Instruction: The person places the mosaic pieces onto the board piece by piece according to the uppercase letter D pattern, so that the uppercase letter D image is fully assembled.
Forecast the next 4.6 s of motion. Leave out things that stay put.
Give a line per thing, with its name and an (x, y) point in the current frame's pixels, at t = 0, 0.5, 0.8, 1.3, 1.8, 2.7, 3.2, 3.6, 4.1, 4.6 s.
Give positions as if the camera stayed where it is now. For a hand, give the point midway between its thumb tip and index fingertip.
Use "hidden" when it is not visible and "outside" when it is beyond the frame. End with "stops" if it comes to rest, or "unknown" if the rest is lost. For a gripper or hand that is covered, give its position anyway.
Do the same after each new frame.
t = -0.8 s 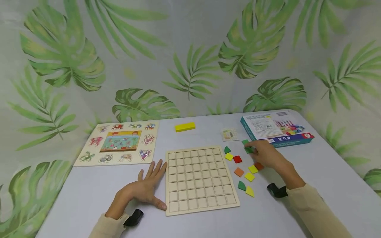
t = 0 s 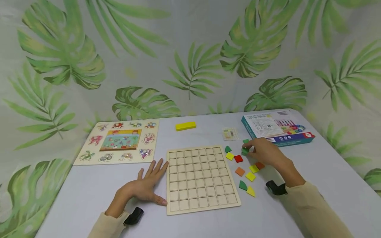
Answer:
green square tile: (246, 150) (229, 148) (221, 149) (209, 151) (198, 153) (182, 160) stops
right hand: (246, 152) (231, 149) (223, 149) (211, 152) (199, 154) (185, 161) (185, 163) stops

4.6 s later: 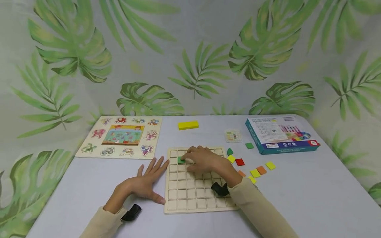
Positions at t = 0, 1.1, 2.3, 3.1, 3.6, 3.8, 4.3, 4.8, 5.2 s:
green square tile: (249, 145) (249, 145) (249, 145) (250, 144) (248, 143) (244, 143) (224, 146) (199, 151) (193, 153)
right hand: (186, 164) (217, 152) (245, 144) (248, 147) (246, 146) (243, 146) (222, 147) (199, 154) (193, 157)

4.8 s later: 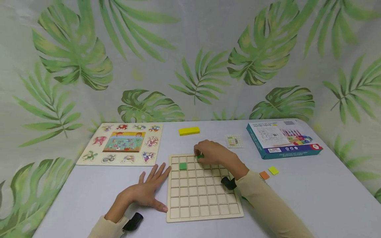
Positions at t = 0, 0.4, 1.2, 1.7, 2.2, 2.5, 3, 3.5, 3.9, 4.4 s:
green square tile: (200, 156) (194, 159) (192, 164) stops
right hand: (200, 159) (194, 162) (194, 168) (195, 170) (196, 170) (197, 169) (198, 168) (210, 167) (224, 164) (245, 170)

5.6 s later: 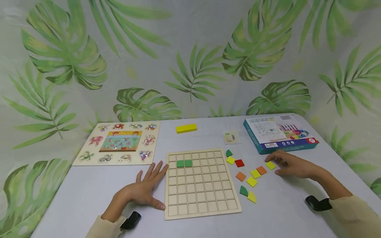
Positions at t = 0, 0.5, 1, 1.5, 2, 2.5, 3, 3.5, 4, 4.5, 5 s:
yellow square tile: (271, 165) (272, 166) (270, 166) (257, 160) (242, 159) (222, 158) (207, 160) (197, 161) stops
right hand: (271, 166) (271, 168) (269, 167) (257, 163) (242, 161) (223, 160) (208, 161) (198, 163) (197, 163) (198, 163) (199, 160)

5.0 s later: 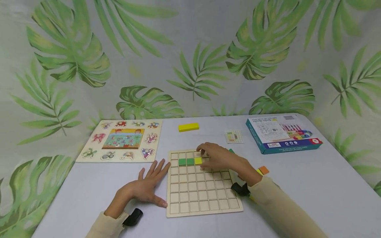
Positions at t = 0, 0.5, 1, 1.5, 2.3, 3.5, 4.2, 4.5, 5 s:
yellow square tile: (253, 181) (253, 181) (253, 181) (253, 180) (253, 182) (213, 162) (182, 167) stops
right hand: (201, 159) (227, 166) (251, 179) (254, 181) (253, 183) (212, 162) (185, 165) (186, 166) (185, 168)

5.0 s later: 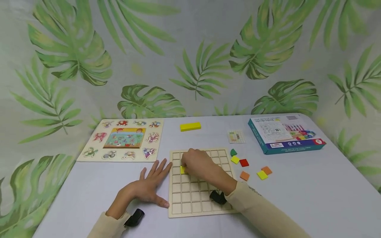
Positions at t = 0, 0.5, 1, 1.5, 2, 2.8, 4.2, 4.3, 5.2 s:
wooden grid board: (204, 181) (204, 181) (204, 181) (204, 181) (204, 181) (204, 181) (204, 179) (203, 177) (205, 169)
green square tile: (184, 162) (184, 162) (184, 162) (184, 162) (184, 162) (184, 162) (185, 161) (184, 159) (187, 152)
green square tile: (192, 162) (192, 162) (192, 162) (192, 162) (192, 162) (192, 162) (192, 160) (193, 159) (193, 151)
yellow square tile: (183, 170) (182, 173) (182, 172) (185, 170) (185, 170) (185, 170) (185, 168) (185, 167) (187, 158)
yellow tile: (235, 159) (235, 159) (235, 159) (235, 159) (235, 159) (235, 159) (233, 156) (231, 156) (198, 161)
right hand: (188, 168) (189, 176) (190, 174) (196, 173) (222, 159) (234, 161) (232, 157) (232, 156) (200, 163)

